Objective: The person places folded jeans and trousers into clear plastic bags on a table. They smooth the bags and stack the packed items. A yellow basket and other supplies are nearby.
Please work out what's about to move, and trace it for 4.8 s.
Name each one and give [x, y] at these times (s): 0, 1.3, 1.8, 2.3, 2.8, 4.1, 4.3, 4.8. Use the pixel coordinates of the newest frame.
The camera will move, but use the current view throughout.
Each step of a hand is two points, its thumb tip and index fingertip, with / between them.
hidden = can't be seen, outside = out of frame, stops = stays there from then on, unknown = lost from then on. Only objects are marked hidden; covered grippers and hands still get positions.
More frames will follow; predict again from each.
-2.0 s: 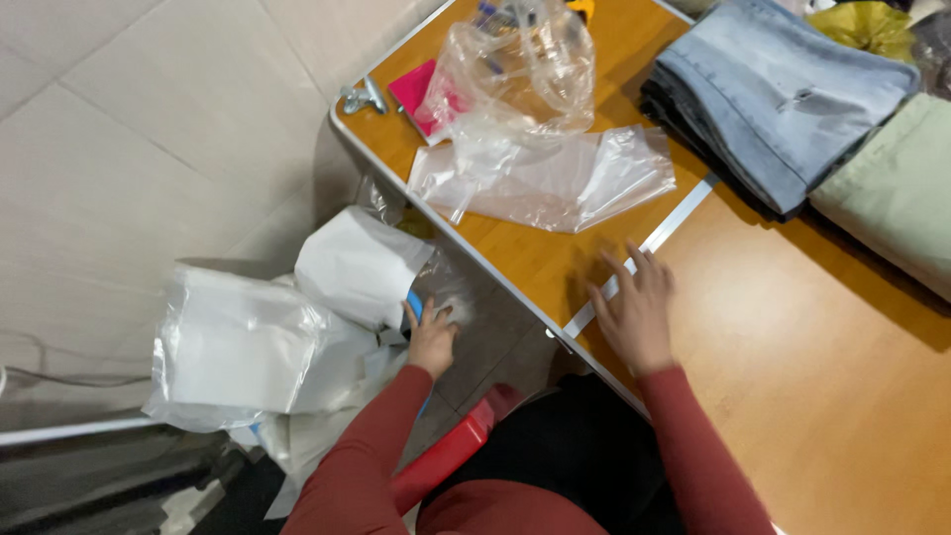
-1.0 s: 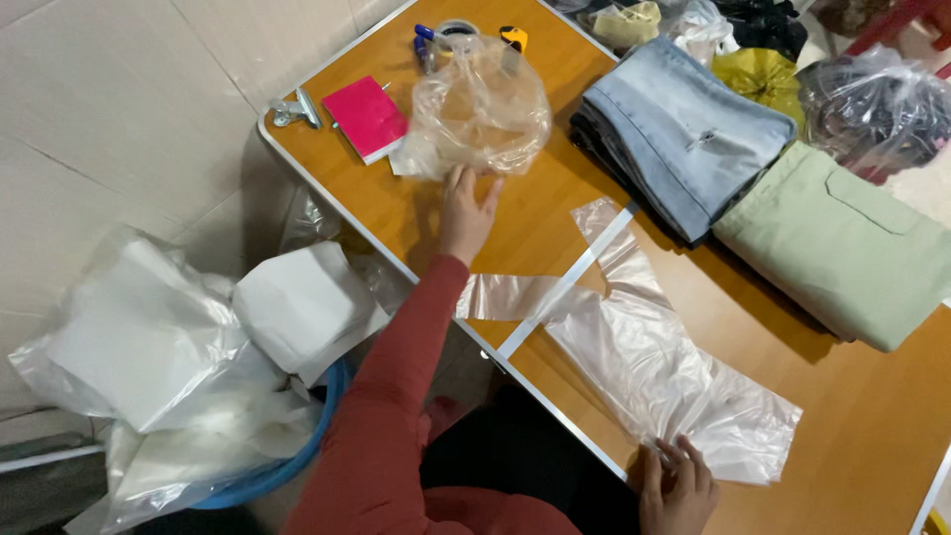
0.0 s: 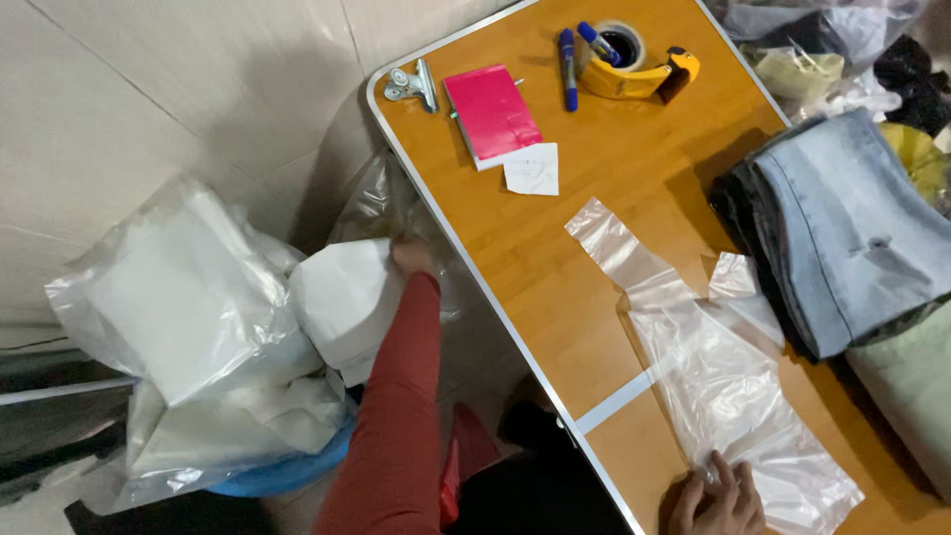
translucent pinkish plastic carrier bag: [728, 386] [720, 422] outside outside outside outside outside outside
crumpled clear plastic bag: [404, 220] [416, 271] hidden hidden hidden hidden hidden hidden
left hand: [423, 233]/[423, 233] [421, 280]/[396, 257] [740, 517]/[760, 474] outside outside [642, 367]/[643, 388] [647, 354]/[660, 372] outside
right hand: [698, 473]/[716, 457] [686, 481]/[737, 460] outside outside outside outside outside outside

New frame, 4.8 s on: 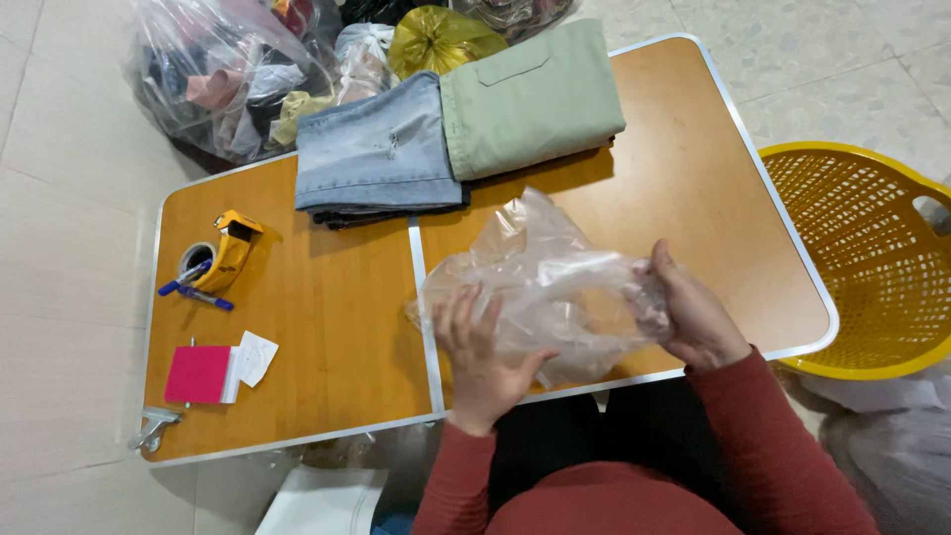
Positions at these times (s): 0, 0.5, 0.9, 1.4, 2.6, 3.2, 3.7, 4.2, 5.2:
translucent pinkish plastic carrier bag: [538, 290] [548, 317] [540, 304] [543, 306] [569, 282] [559, 320] [557, 299] [571, 297] [610, 314]
left hand: [531, 348]/[483, 305] [458, 310]/[482, 306] [450, 341]/[484, 316] [360, 318]/[384, 303] [483, 253]/[502, 258] [458, 232]/[449, 224] [586, 343]/[590, 315] [533, 360]/[519, 348] [627, 293]/[631, 270]
right hand: [671, 249]/[643, 282] [672, 265]/[709, 210] [616, 286]/[616, 277] [706, 270]/[682, 268] [608, 298]/[637, 264] [677, 314]/[679, 278] [600, 255]/[588, 218] [611, 270]/[614, 254] [611, 361]/[605, 331]

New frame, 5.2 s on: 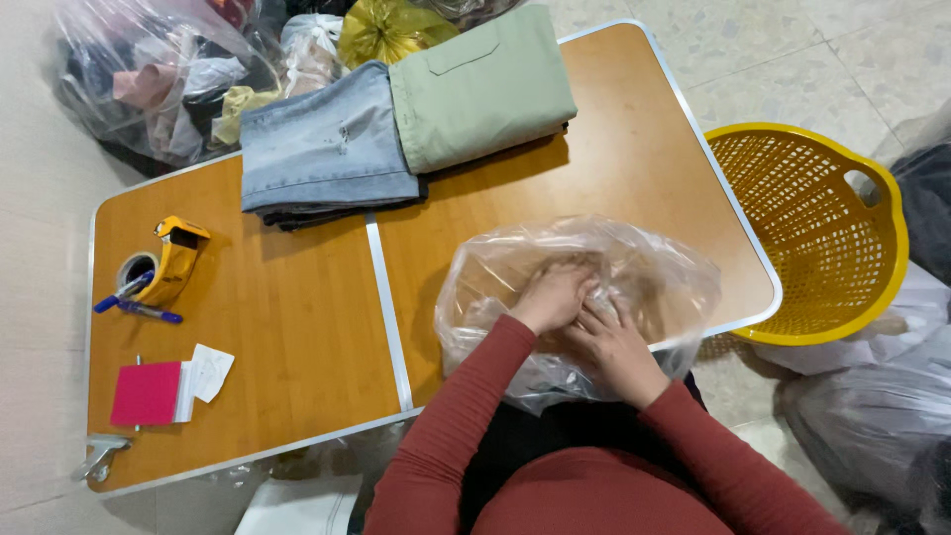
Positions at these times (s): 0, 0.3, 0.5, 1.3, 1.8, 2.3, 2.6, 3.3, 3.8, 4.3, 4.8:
translucent pinkish plastic carrier bag: [576, 305] [554, 315] [559, 316] [555, 298] [527, 301] [517, 324] [518, 307] [543, 327] [530, 359] [514, 323] [554, 290]
stack of folded blue jeans: [327, 149] [327, 149] [327, 149] [327, 149] [327, 149] [327, 149] [327, 149] [327, 149] [327, 149] [322, 161] [306, 233]
left hand: [592, 283]/[596, 260] [567, 308]/[552, 246] [556, 315]/[561, 248] [496, 297]/[477, 272] [481, 306]/[478, 288] [498, 321]/[490, 285] [501, 307]/[484, 224] [470, 279]/[433, 239] [414, 239]/[383, 213] [394, 192]/[377, 165] [388, 288]/[351, 254]
right hand: [579, 351]/[573, 321] [591, 371]/[593, 326] [588, 340]/[582, 308] [553, 340]/[544, 305] [574, 317]/[549, 290] [576, 314]/[567, 271] [568, 330]/[549, 287] [559, 323]/[548, 273] [503, 306]/[499, 260] [493, 264]/[478, 230] [530, 218]/[512, 186]

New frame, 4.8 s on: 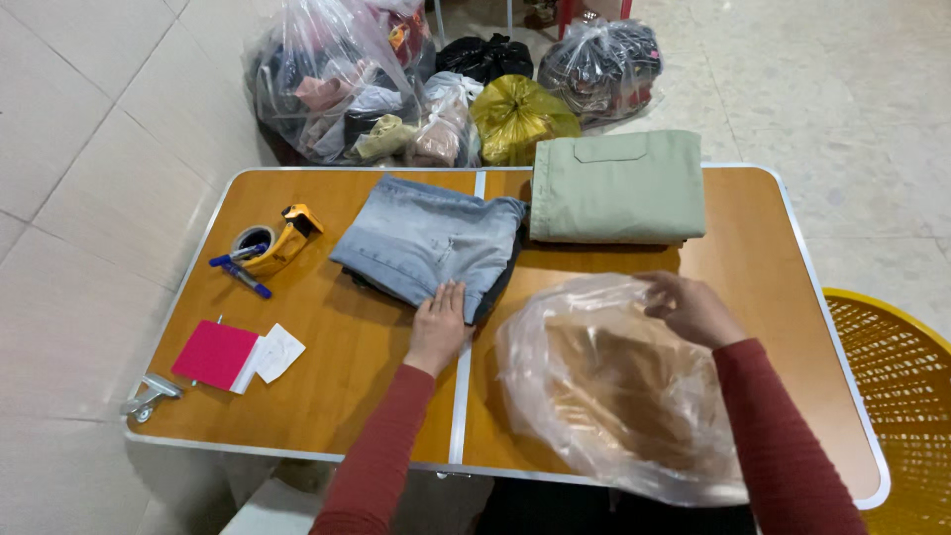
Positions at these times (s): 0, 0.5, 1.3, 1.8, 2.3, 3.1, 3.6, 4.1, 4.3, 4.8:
translucent pinkish plastic carrier bag: [624, 386] [691, 405] [709, 418] [709, 418] [709, 418] [709, 418] [780, 422] [752, 461] [763, 466] [735, 492]
stack of folded blue jeans: [431, 248] [443, 315] [448, 313] [440, 323] [536, 331] [674, 374] [681, 370] [672, 357] [673, 371] [685, 377]
left hand: [475, 323]/[459, 281] [528, 395]/[497, 340] [384, 299]/[370, 308] [367, 338]/[371, 330] [402, 308]/[424, 298] [598, 311]/[602, 307] [624, 388]/[625, 337] [718, 488]/[750, 424] [709, 493]/[751, 438] [715, 492]/[749, 458]
right hand: [646, 315]/[638, 277] [572, 336]/[569, 310] [511, 299]/[545, 268] [491, 291]/[513, 253] [627, 369]/[691, 287] [751, 411]/[803, 382] [755, 485]/[759, 453] [765, 525]/[752, 508] [752, 534]/[755, 519] [738, 519]/[747, 513]

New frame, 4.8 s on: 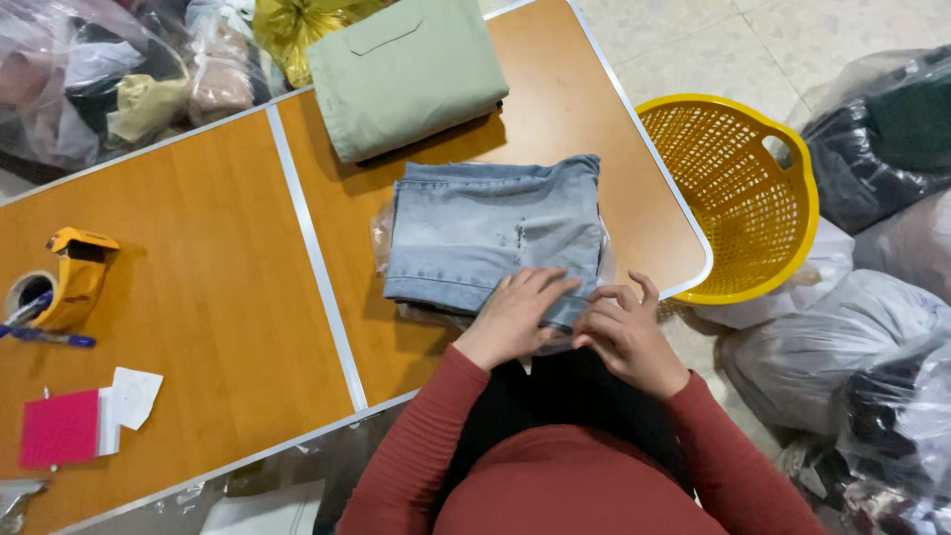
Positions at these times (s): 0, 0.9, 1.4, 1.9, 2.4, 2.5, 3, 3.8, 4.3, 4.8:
translucent pinkish plastic carrier bag: [572, 320] [497, 333] [487, 345] [453, 327] [403, 306] [394, 308] [487, 329] [482, 309] [483, 284] [492, 299]
stack of folded blue jeans: [495, 242] [486, 256] [486, 256] [494, 261] [490, 266] [492, 267] [496, 257] [495, 280] [499, 265] [508, 284]
left hand: [556, 328]/[570, 287] [437, 348]/[432, 333] [392, 341]/[386, 339] [350, 327]/[346, 330] [341, 280]/[342, 284] [329, 274]/[333, 276] [375, 253]/[361, 243] [369, 254]/[336, 237] [592, 177]/[566, 123] [598, 213]/[588, 184]
right hand: [575, 341]/[579, 333] [555, 310]/[561, 311] [551, 304]/[566, 298] [443, 344]/[422, 300] [443, 343]/[426, 304] [442, 347]/[426, 309] [386, 265]/[390, 194] [448, 250]/[448, 221] [598, 213]/[606, 229] [622, 210]/[620, 219]

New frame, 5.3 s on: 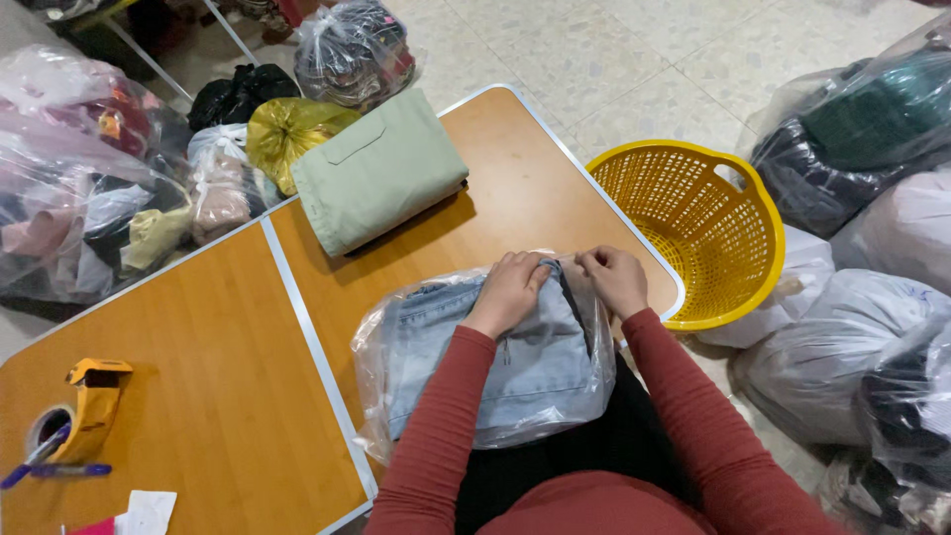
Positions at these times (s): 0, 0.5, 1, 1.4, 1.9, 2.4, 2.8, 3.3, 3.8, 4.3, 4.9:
translucent pinkish plastic carrier bag: [487, 357] [487, 350] [478, 356] [472, 339] [464, 327] [459, 331] [441, 343] [435, 342] [380, 344] [444, 304] [458, 292]
stack of folded blue jeans: [490, 349] [492, 348] [489, 349] [481, 331] [460, 324] [457, 325] [445, 333] [450, 336] [450, 336] [470, 324] [458, 330]
left hand: [546, 270]/[543, 262] [558, 295]/[544, 270] [570, 325]/[545, 274] [552, 302]/[520, 252] [550, 373]/[546, 318] [537, 341]/[545, 298] [506, 356]/[501, 320] [279, 319]/[287, 313] [261, 339]/[237, 306] [340, 362]/[348, 340] [310, 353]/[333, 350]
right hand: [579, 256]/[583, 265] [581, 244]/[580, 248] [575, 273]/[587, 251] [559, 270]/[556, 244] [566, 378]/[580, 353] [506, 391]/[506, 376] [537, 368]/[544, 368] [541, 247]/[528, 238] [479, 275]/[445, 250] [412, 374]/[395, 328] [451, 321]/[419, 280]

